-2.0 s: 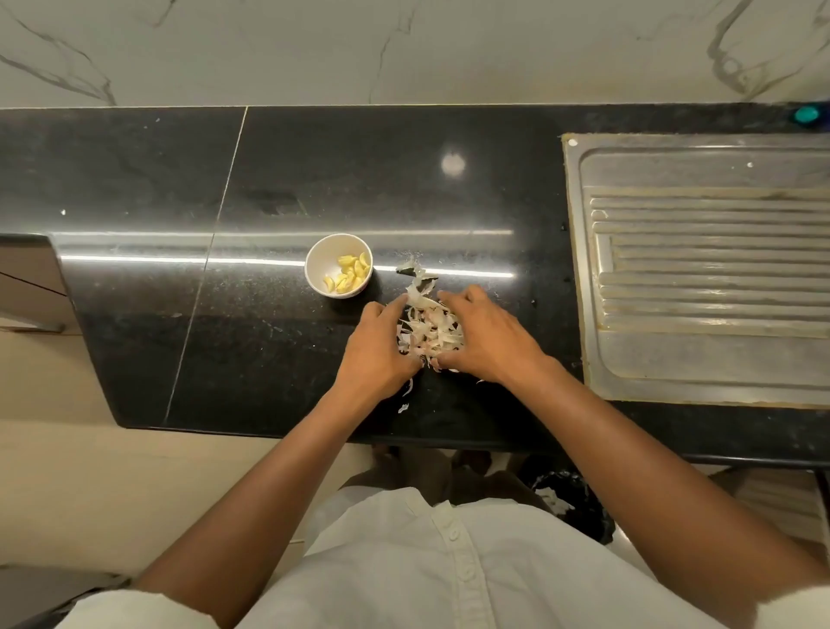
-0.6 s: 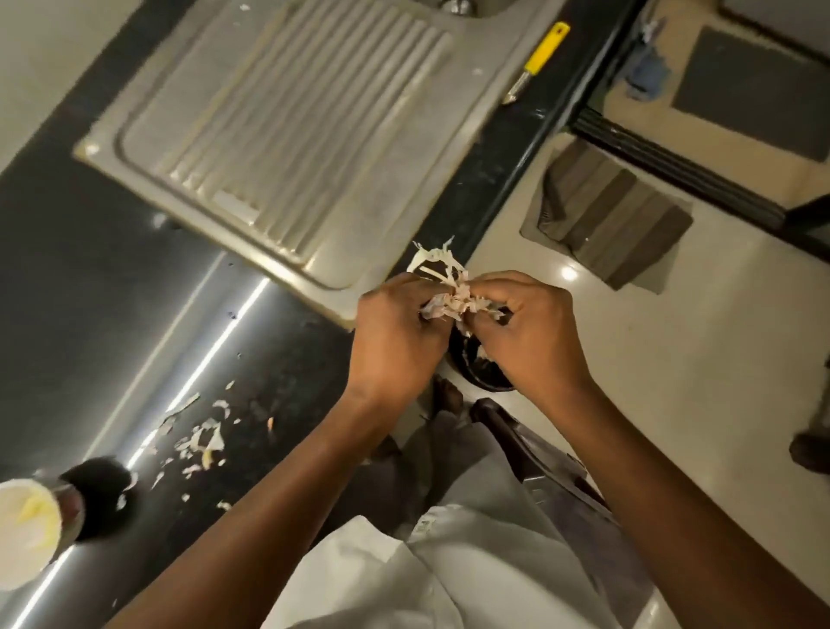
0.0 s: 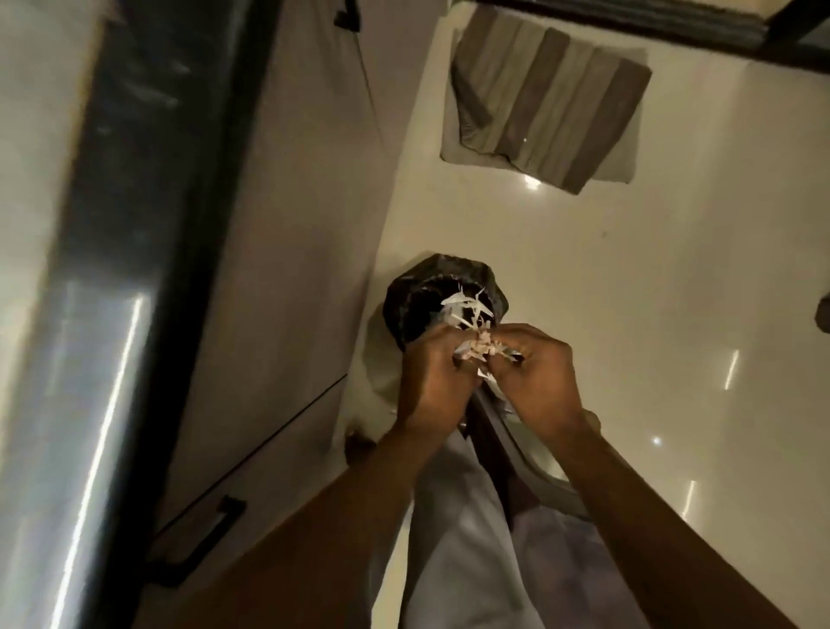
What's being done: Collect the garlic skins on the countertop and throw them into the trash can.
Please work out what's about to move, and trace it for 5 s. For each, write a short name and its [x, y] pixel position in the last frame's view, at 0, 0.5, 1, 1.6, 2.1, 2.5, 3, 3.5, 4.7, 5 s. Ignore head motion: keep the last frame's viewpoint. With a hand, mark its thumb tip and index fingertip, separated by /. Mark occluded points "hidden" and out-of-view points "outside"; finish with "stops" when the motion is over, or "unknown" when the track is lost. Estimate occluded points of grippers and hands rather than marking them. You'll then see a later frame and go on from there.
large bunch of garlic skins: [477, 335] [452, 317] [457, 310] [456, 313] hidden hidden hidden hidden hidden hidden
left hand: [463, 359]/[477, 345] [451, 329]/[451, 325] [450, 318]/[453, 317] [446, 313]/[449, 313] [449, 316]/[457, 315] [407, 347]/[410, 322] unknown
right hand: [498, 358]/[482, 341] [464, 333]/[457, 334] [464, 315]/[463, 323] [462, 316]/[463, 323] [473, 331]/[466, 329] [442, 344]/[428, 329] outside outside outside outside

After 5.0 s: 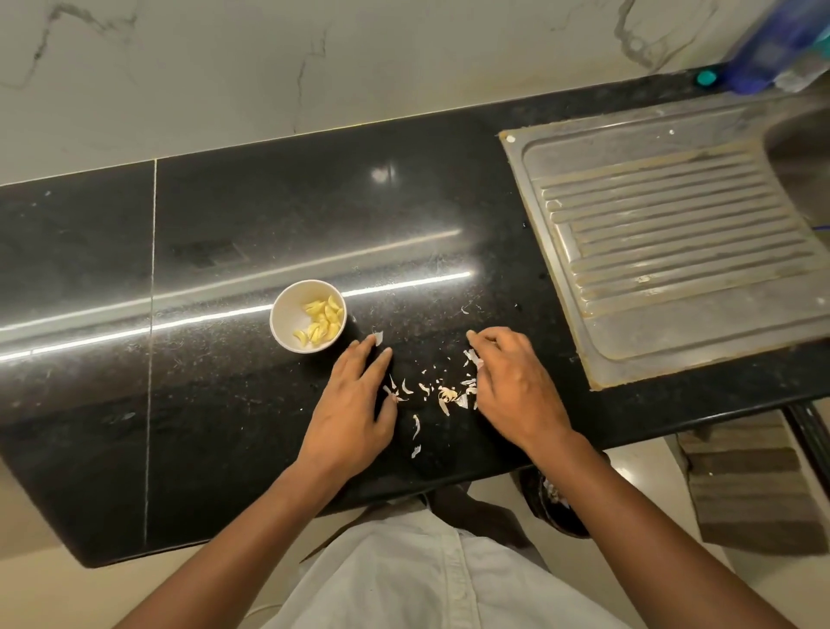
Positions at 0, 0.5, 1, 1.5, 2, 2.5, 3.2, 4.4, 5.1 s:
small bunch of garlic skins: [441, 392] [444, 404] [433, 403] [442, 415] [433, 424] [424, 422] [490, 387] [632, 525] [594, 498]
left hand: [392, 391]/[385, 342] [412, 420]/[423, 403] [389, 403]/[400, 378] [430, 449]/[431, 394] [410, 446]/[410, 394] [415, 429]/[423, 419] [483, 382]/[491, 384] [643, 527]/[642, 526] [596, 487]/[596, 499]
right hand: [483, 365]/[473, 333] [481, 364]/[461, 339] [440, 438]/[411, 398] [471, 425]/[456, 389] [422, 450]/[433, 389] [428, 424]/[423, 423] [495, 385]/[497, 376] [641, 535]/[646, 527] [608, 506]/[605, 505]

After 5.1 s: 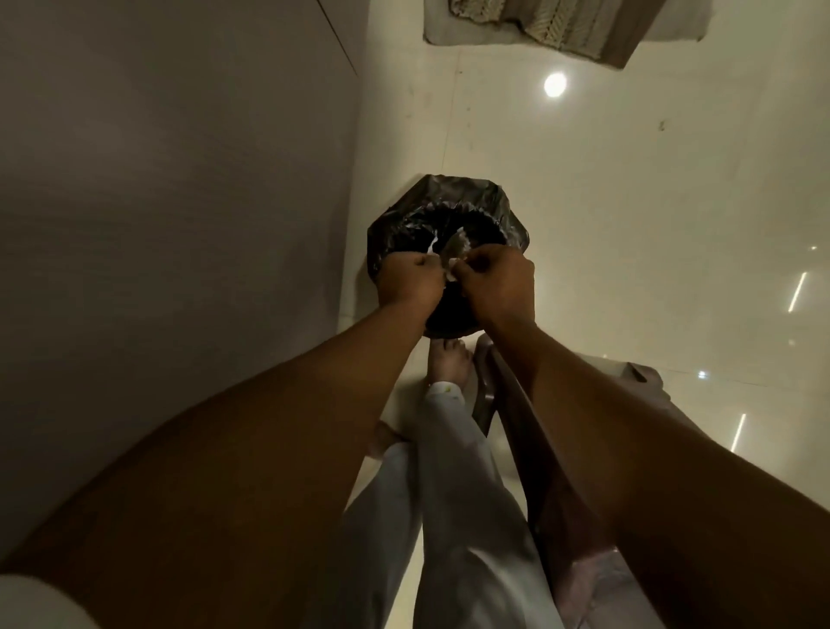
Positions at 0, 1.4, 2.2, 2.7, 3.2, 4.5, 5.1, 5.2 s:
left hand: [429, 260]/[443, 273] [423, 256]/[423, 241] outside/[87, 473] unknown
right hand: [460, 261]/[457, 263] [462, 257]/[461, 266] [183, 516]/[136, 399] unknown

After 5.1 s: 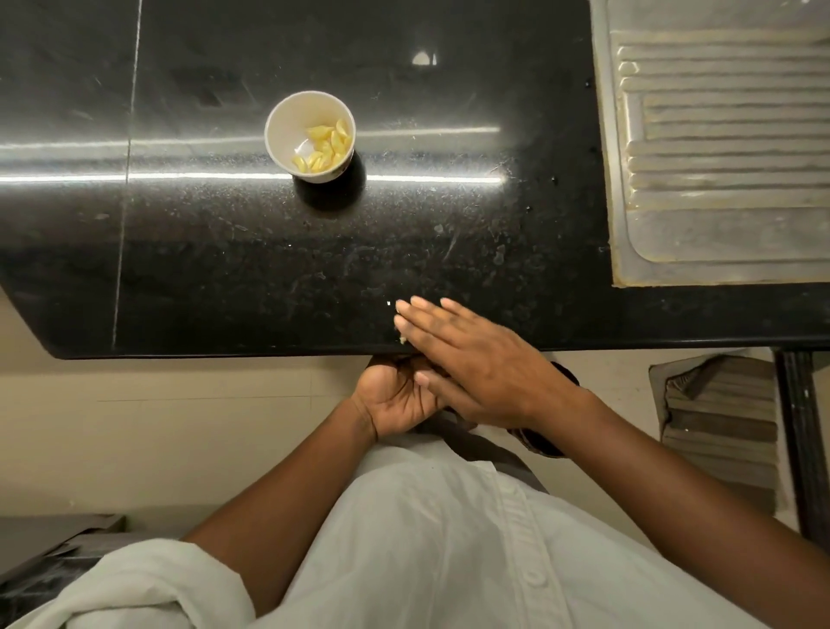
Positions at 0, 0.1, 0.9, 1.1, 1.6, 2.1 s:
tiny garlic skin scraps: [403, 340] [387, 323] [447, 378] [476, 375] [630, 390] hidden
right hand: [420, 370]/[402, 313] [400, 355]/[386, 296] [469, 400]/[479, 393] [499, 402]/[502, 389] [698, 425]/[706, 417] [676, 460]/[679, 456]

